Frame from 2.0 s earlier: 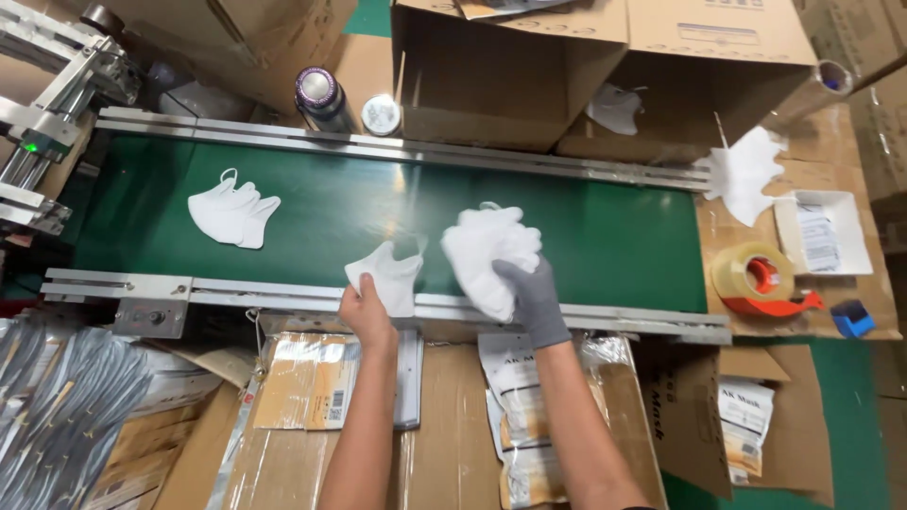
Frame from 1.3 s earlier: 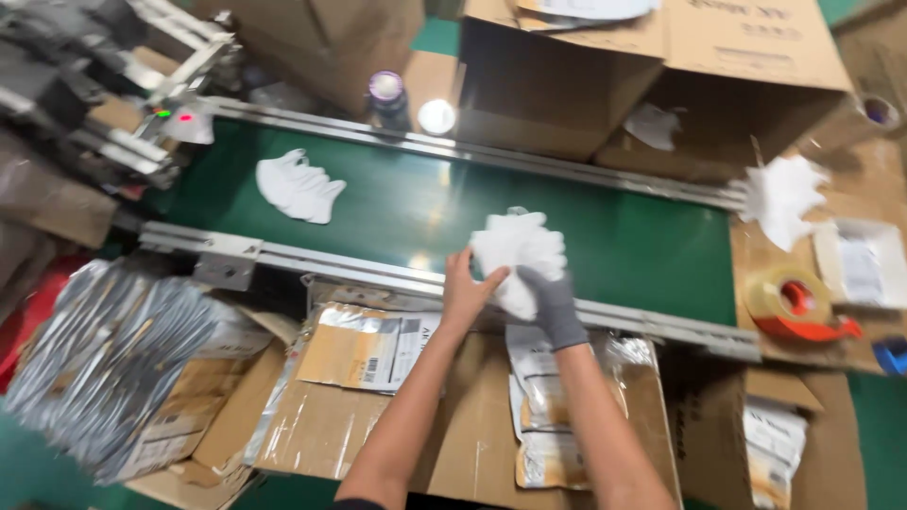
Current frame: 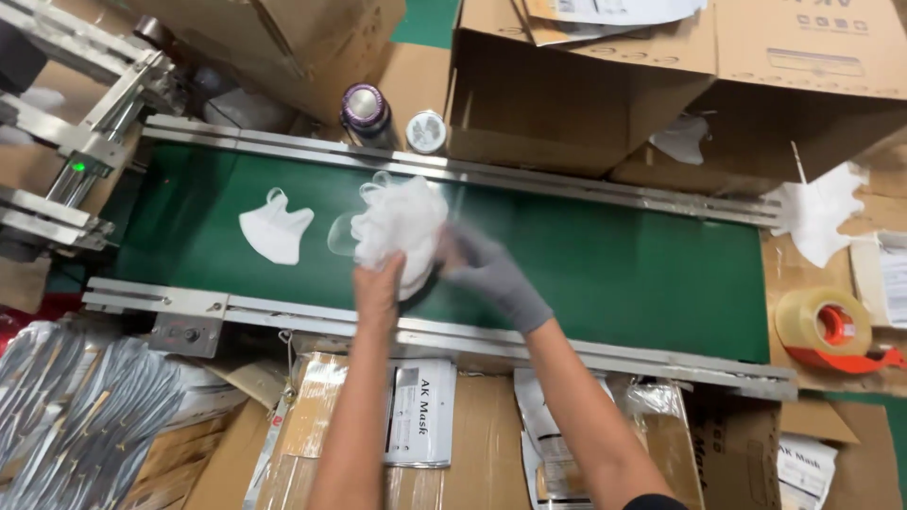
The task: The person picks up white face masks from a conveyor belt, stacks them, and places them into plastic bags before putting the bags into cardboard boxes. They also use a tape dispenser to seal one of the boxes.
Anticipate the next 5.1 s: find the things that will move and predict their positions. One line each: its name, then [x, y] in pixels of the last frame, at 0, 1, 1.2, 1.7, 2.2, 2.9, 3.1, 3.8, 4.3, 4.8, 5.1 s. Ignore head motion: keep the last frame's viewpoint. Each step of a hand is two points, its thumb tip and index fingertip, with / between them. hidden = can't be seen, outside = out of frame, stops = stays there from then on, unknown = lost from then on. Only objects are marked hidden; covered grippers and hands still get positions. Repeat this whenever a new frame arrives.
stack of white face masks: [400, 227] [443, 297] [570, 251] [461, 364] [465, 368] [434, 402] [449, 486] hidden hidden hidden hidden
AK Mask plastic bag: [371, 411] [371, 411] [371, 411] [363, 408] [351, 411] [367, 413] [384, 417] [407, 368] [411, 429] [459, 454] [458, 412]
left hand: [394, 254]/[383, 237] [426, 329]/[403, 295] [401, 428]/[403, 422] [396, 396]/[398, 391] [389, 409]/[378, 396] [411, 425]/[409, 426] [433, 413]/[428, 413] [426, 452]/[469, 422] [383, 432]/[380, 417] [463, 449]/[454, 455] [421, 405]/[424, 412]
right hand: [447, 275]/[445, 223] [453, 316]/[453, 268] [474, 301]/[478, 268] [471, 370]/[479, 338] [472, 376]/[476, 349] [442, 408]/[459, 389] [443, 435]/[443, 410] [445, 396]/[447, 370] [450, 459]/[467, 443] [468, 482]/[459, 458] outside/[544, 478]

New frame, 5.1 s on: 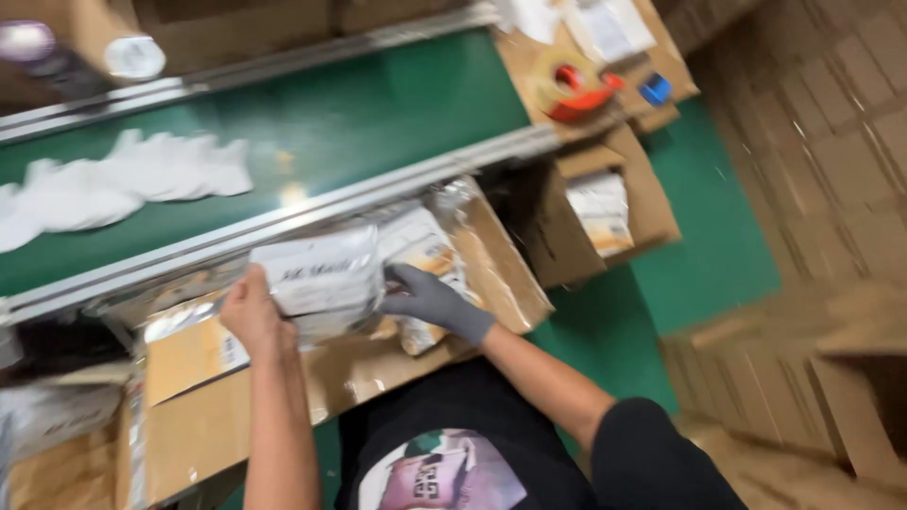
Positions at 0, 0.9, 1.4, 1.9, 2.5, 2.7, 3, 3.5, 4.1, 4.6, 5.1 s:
AK Mask plastic bag: [320, 280] [450, 251] stops
AK Mask cardboard box: [595, 210] [595, 210] [605, 222] [581, 227] [568, 242] [572, 234] [571, 243] [574, 252] [562, 262] [562, 262] [577, 248]
orange tape dispenser: [570, 85] [570, 85] [570, 85] [570, 85] [570, 85] [570, 85] [570, 85] [601, 106] [635, 213] [670, 191] [667, 191]
left hand: [254, 267]/[263, 275] [578, 232]/[571, 204] [611, 202]/[584, 188] [595, 198]/[582, 179] [632, 193]/[612, 171] [628, 196]/[615, 174] [625, 197]/[617, 174] [610, 135]/[584, 124] [629, 228]/[610, 228] [665, 210]/[639, 221] [659, 209]/[631, 210]
right hand: [382, 304]/[380, 273] [643, 277]/[661, 266] [595, 204]/[596, 188] [615, 218]/[621, 199] [642, 227]/[636, 231] [711, 123]/[717, 115] [636, 181]/[642, 160] [638, 198]/[641, 178] [656, 200]/[646, 202] [668, 183]/[665, 185] [608, 202]/[605, 205]

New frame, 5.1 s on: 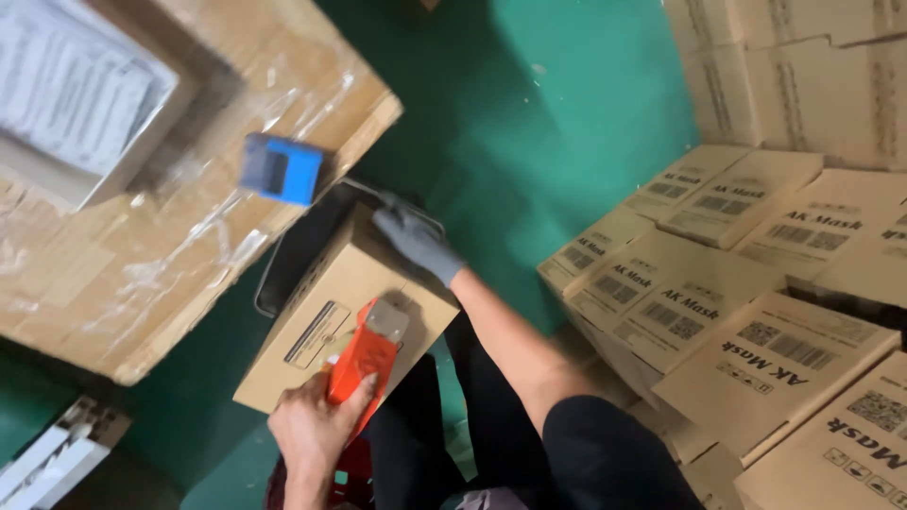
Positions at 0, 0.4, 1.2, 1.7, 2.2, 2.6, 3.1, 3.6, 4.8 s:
AK Mask cardboard box: [347, 315] [321, 353] [293, 349] [277, 347] [252, 381] [252, 381] [274, 363] [382, 331] outside
orange tape dispenser: [363, 361] [340, 381] [251, 439] [274, 413] [237, 475] [18, 315] [4, 334] stops
blue stamp: [282, 169] [282, 169] [282, 169] [282, 169] [274, 154] [335, 275] [196, 198] stops
left hand: [369, 376]/[328, 375] [401, 347]/[367, 363] [277, 425]/[268, 418] [311, 371]/[300, 387] [236, 461]/[252, 473] [179, 325]/[96, 315] [266, 382]/[212, 373] [333, 372]/[315, 335] [452, 293]/[420, 271]
right hand: [386, 212]/[396, 199] [344, 259]/[337, 241] [262, 341]/[252, 318] [262, 337]/[249, 311] [284, 183]/[281, 129] [330, 267]/[343, 235] [279, 153]/[298, 76] [487, 232]/[477, 232] [462, 337]/[469, 331]

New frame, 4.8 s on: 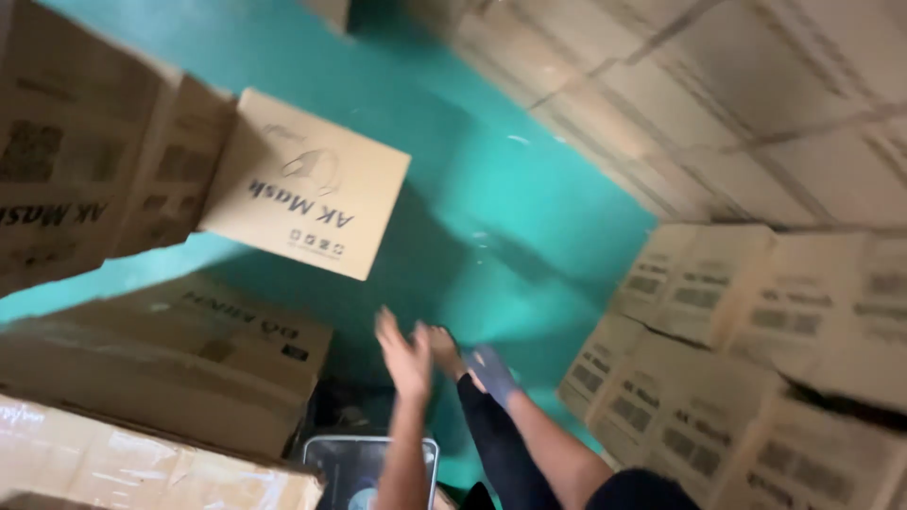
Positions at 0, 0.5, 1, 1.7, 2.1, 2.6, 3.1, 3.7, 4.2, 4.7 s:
AK Mask cardboard box: hidden [822, 229] [815, 307] [307, 465] [337, 430] stops
right hand: [464, 355]/[474, 345] [540, 287]/[544, 261] [738, 412]/[761, 385] outside outside outside outside outside outside outside

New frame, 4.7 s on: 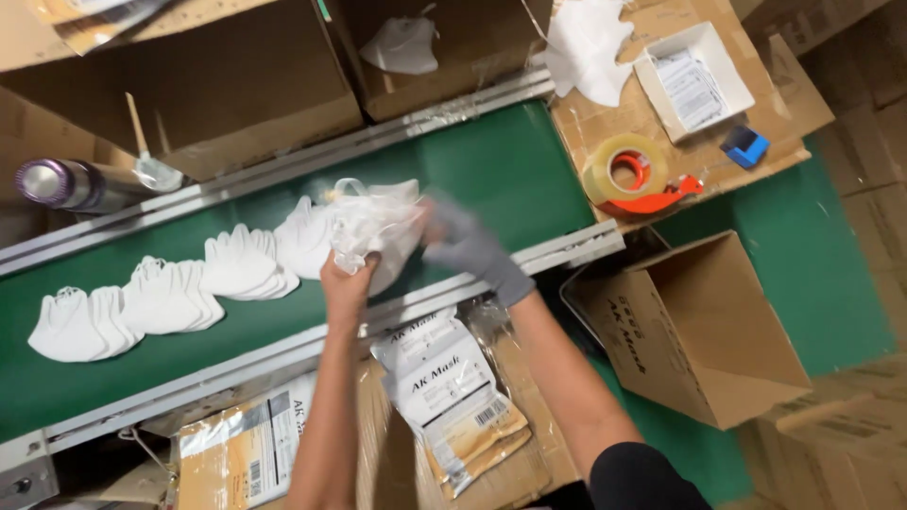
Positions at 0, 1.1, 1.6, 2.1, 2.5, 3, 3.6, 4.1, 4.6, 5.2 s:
stack of white face masks: [376, 227] [395, 279] [486, 199] [378, 371] [310, 428] [308, 451] hidden hidden hidden hidden
AK Mask plastic bag: [252, 453] [252, 453] [252, 453] [249, 475] [244, 475] [270, 453] [301, 427] outside [349, 494] [388, 396]
pile of filled mask bags: [419, 340] [419, 340] [419, 340] [419, 340] [419, 340] [419, 340] [419, 340] [419, 340] [419, 340] [447, 434]
left hand: [380, 256]/[364, 234] [409, 312]/[381, 255] [390, 379]/[366, 366] [289, 451]/[290, 448] [287, 456]/[280, 447] [299, 464]/[301, 464] [346, 495]/[382, 460] outside [305, 486]/[300, 489] [444, 457]/[388, 414]
right hand: [428, 262]/[419, 201] [401, 310]/[403, 236] [422, 321]/[417, 282] [395, 371]/[395, 331] [322, 423]/[321, 392] [318, 462]/[330, 423] [350, 447]/[334, 432] outside outside/[402, 509] [422, 393]/[432, 353]

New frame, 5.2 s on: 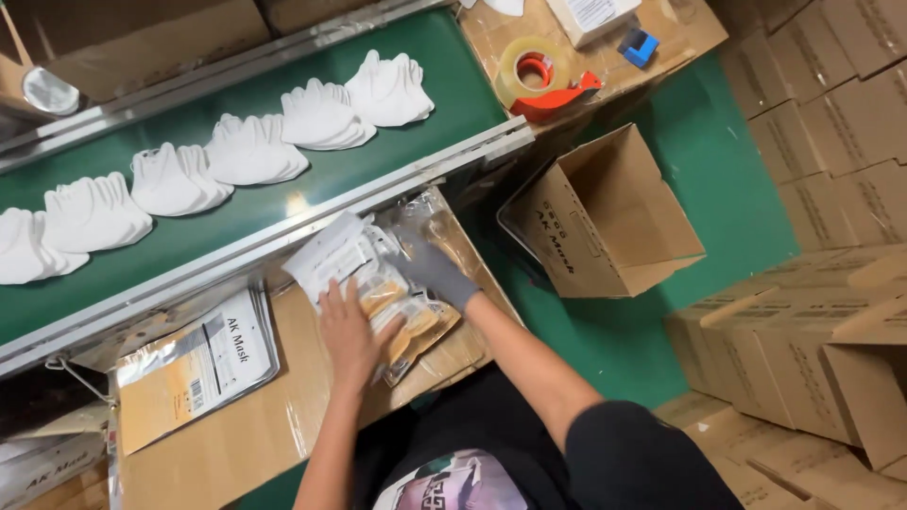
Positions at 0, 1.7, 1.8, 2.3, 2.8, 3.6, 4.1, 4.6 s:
AK Mask plastic bag: [351, 276] [615, 243] [595, 255] [595, 255] [595, 255] hidden hidden hidden
stack of white face masks: [388, 91] [388, 91] [388, 91] [456, 115] [335, 158] [275, 204] [254, 238] [353, 108]
right hand: [381, 260]/[391, 233] [599, 200]/[606, 209] [566, 152]/[569, 160] [408, 136]/[427, 109] [330, 143]/[346, 128] [288, 192]/[281, 149] [268, 254]/[266, 211] [305, 238]/[304, 198]

